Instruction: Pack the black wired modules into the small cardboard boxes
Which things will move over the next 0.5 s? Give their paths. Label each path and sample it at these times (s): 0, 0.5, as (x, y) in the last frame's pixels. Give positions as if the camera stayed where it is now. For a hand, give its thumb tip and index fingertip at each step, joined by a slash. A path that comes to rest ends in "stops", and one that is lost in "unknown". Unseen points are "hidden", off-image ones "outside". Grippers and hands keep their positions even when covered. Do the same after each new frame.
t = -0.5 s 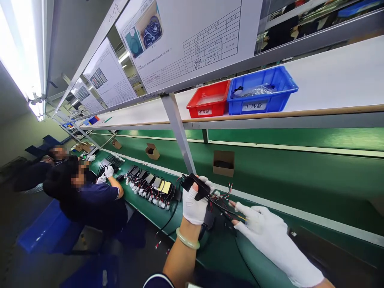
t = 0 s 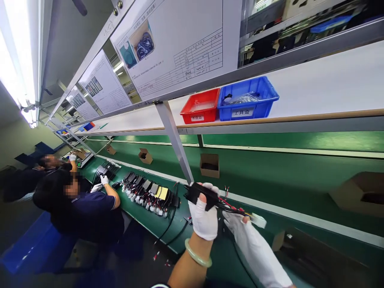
black wired module: (202, 196) (217, 203)
left hand: (201, 193)/(201, 187) (227, 207)/(222, 190)

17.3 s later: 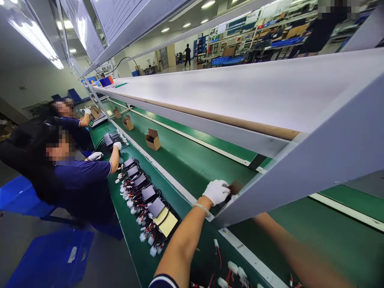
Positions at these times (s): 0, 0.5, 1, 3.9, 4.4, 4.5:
black wired module: (234, 190) (222, 191) (209, 186) hidden hidden hidden
small open cardboard box: hidden hidden hidden outside outside (377, 284)
left hand: (228, 195)/(230, 196) (216, 191)/(220, 193) (190, 271)/(190, 262) unknown

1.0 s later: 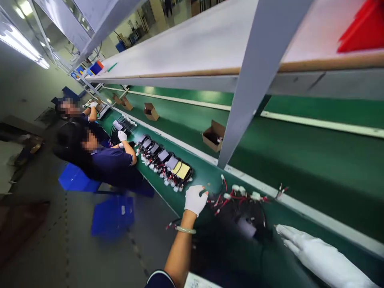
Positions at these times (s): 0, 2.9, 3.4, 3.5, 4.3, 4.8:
black wired module: hidden outside (350, 167) (341, 165) (286, 155) (258, 157)
small open cardboard box: hidden outside (347, 168) (340, 166) (296, 151) (263, 154)
left hand: (205, 194)/(205, 191) outside/(369, 175) (299, 167)/(303, 165) (297, 168)/(298, 165) (272, 167)/(259, 160) (213, 224)/(209, 214)
right hand: (282, 236)/(271, 234) (353, 200)/(351, 177) (325, 169)/(318, 163) (308, 159)/(312, 158) (279, 163)/(279, 155) (252, 229)/(234, 220)

